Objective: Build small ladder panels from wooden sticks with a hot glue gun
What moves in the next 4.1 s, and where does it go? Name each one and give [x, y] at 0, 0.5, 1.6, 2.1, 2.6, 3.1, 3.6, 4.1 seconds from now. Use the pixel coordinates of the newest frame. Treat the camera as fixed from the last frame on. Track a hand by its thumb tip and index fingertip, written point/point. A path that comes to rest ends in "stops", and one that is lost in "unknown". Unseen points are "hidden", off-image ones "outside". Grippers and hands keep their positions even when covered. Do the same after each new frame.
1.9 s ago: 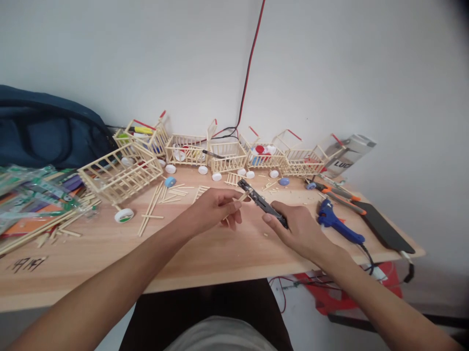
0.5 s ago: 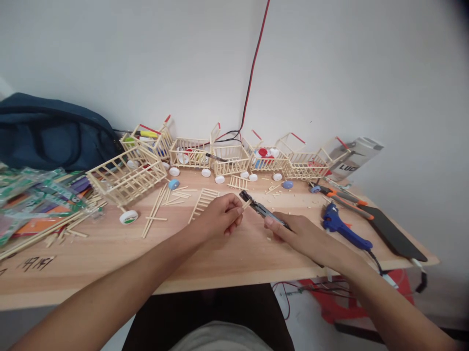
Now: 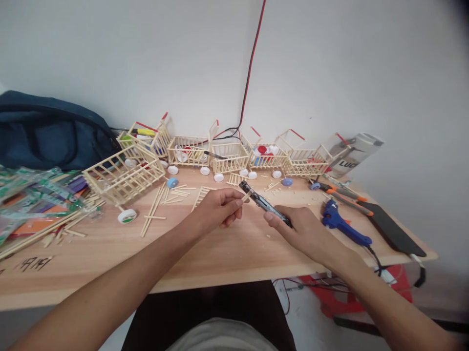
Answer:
black cutting pliers: [267, 206] [267, 206] [261, 201] [261, 196] [278, 177] [269, 176] [274, 183] [268, 182]
short wooden stick: [243, 199] [243, 199] [236, 195] [234, 196] [241, 198] [238, 205] [241, 209] [234, 242]
left hand: [246, 201]/[245, 205] [246, 203]/[245, 209] [242, 196]/[239, 198] [243, 196]/[241, 201] [248, 200]/[247, 202] [243, 196]/[239, 202] [233, 215]/[233, 221] [249, 204]/[248, 207]
right hand: [263, 214]/[275, 230] [259, 217]/[276, 230] [257, 210]/[268, 222] [263, 206]/[260, 201] [262, 189]/[256, 191] [253, 193]/[257, 196] [257, 197]/[260, 203] [252, 194]/[255, 202]

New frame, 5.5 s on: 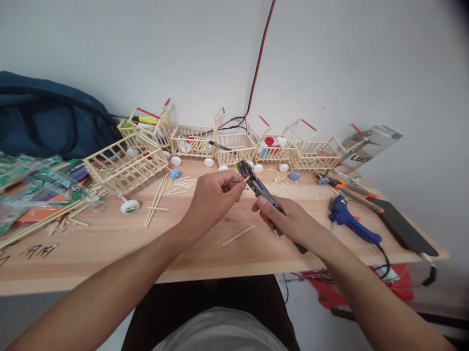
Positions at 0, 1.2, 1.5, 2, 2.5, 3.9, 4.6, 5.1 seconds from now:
black cutting pliers: [263, 194] [262, 191] [270, 181] [282, 182] [280, 170] [284, 173] [263, 190] [257, 190]
short wooden stick: [238, 235] [238, 235] [238, 235] [238, 235] [238, 235] [244, 199] [236, 175] [233, 178]
short wooden stick: [242, 183] [242, 183] [239, 181] [245, 189] [239, 185] [235, 190] [221, 172] [219, 172]
left hand: [246, 184]/[246, 191] [244, 186]/[246, 189] [243, 184]/[247, 186] [252, 191]/[255, 188] [238, 191]/[245, 187] [257, 199]/[249, 200] [243, 173]/[241, 175] [240, 174]/[237, 174]
right hand: [257, 198]/[256, 213] [255, 199]/[264, 215] [267, 189]/[266, 204] [265, 187]/[260, 195] [268, 186]/[270, 189] [262, 189]/[260, 191] [257, 195]/[249, 212] [251, 192]/[246, 211]

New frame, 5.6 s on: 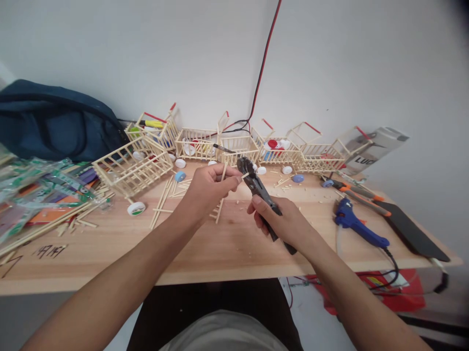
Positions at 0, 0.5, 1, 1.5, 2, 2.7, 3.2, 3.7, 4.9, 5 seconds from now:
black cutting pliers: [260, 192] [259, 189] [261, 187] [276, 184] [278, 190] [281, 199] [280, 204] stops
short wooden stick: [237, 180] [238, 182] [241, 180] [236, 191] [225, 189] [214, 177] [198, 198] hidden hidden hidden
short wooden stick: [224, 175] [224, 176] [227, 177] [229, 190] [225, 185] [211, 171] hidden hidden hidden hidden
left hand: [244, 179]/[241, 179] [243, 182]/[242, 181] [249, 179]/[246, 178] [241, 186]/[244, 181] [233, 178]/[240, 176] [227, 165]/[224, 179] [204, 191]/[203, 187] [177, 216]/[183, 210] [196, 215]/[197, 219] [196, 216]/[197, 220]
right hand: [251, 196]/[251, 216] [253, 197]/[259, 218] [254, 198]/[262, 215] [271, 188]/[277, 203] [270, 198]/[288, 197] [262, 193]/[260, 185] [220, 199]/[220, 203] [217, 205]/[216, 208] [224, 202]/[223, 204] [224, 203]/[222, 205]

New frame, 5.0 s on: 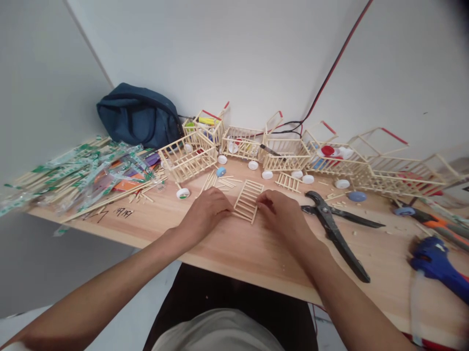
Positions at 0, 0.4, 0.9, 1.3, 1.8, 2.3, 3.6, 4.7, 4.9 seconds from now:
right hand: [261, 205]/[259, 206] [261, 204]/[258, 204] [260, 204]/[259, 205] [262, 217]/[260, 217] [257, 227]/[256, 224] [259, 225]/[258, 221] [258, 221]/[255, 218] [267, 216]/[263, 217] [267, 216]/[263, 217]

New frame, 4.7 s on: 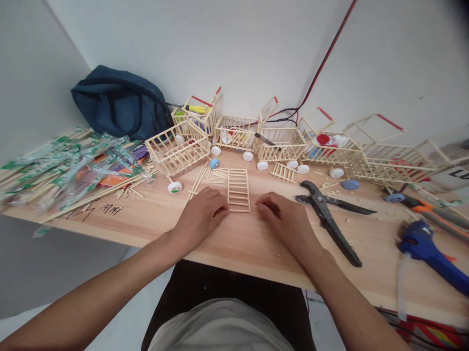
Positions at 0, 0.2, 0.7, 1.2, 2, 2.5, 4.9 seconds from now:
short wooden stick: [238, 212] [239, 212] [239, 212] [238, 211] [240, 225] stops
wooden stick ladder panel: [238, 189] [238, 189] [238, 189] [238, 189] [238, 189] [238, 189] [247, 178]
blue hot glue gun: [430, 251] [430, 251] [430, 251] [430, 251] [430, 251] [430, 251] [436, 187]
left hand: [228, 209]/[226, 214] [228, 209]/[226, 215] [228, 209]/[226, 215] [229, 209]/[226, 214] [233, 221]/[232, 225] [254, 279]/[276, 277] [252, 158]/[250, 160]
right hand: [263, 207]/[258, 208] [262, 207]/[258, 208] [263, 206]/[258, 208] [262, 207]/[258, 208] [283, 346]/[262, 335] [250, 350]/[227, 350] [391, 186]/[369, 184]

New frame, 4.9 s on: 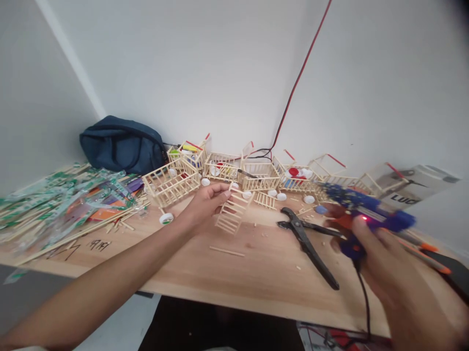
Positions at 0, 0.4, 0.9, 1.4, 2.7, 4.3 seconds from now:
wooden stick ladder panel: [233, 209] [230, 209] [224, 206] [226, 209] [245, 222] [235, 214]
blue hot glue gun: [369, 214] [283, 190] [285, 191] [284, 194] [275, 203] hidden
left hand: [236, 193]/[235, 193] [228, 191]/[226, 192] [222, 190]/[221, 190] [224, 192]/[222, 192] [242, 208]/[239, 206] [231, 199]/[225, 197]
right hand: [337, 214]/[326, 212] [279, 194]/[267, 198] [286, 194]/[273, 204] [276, 198]/[269, 209] [257, 205]/[257, 212] unknown

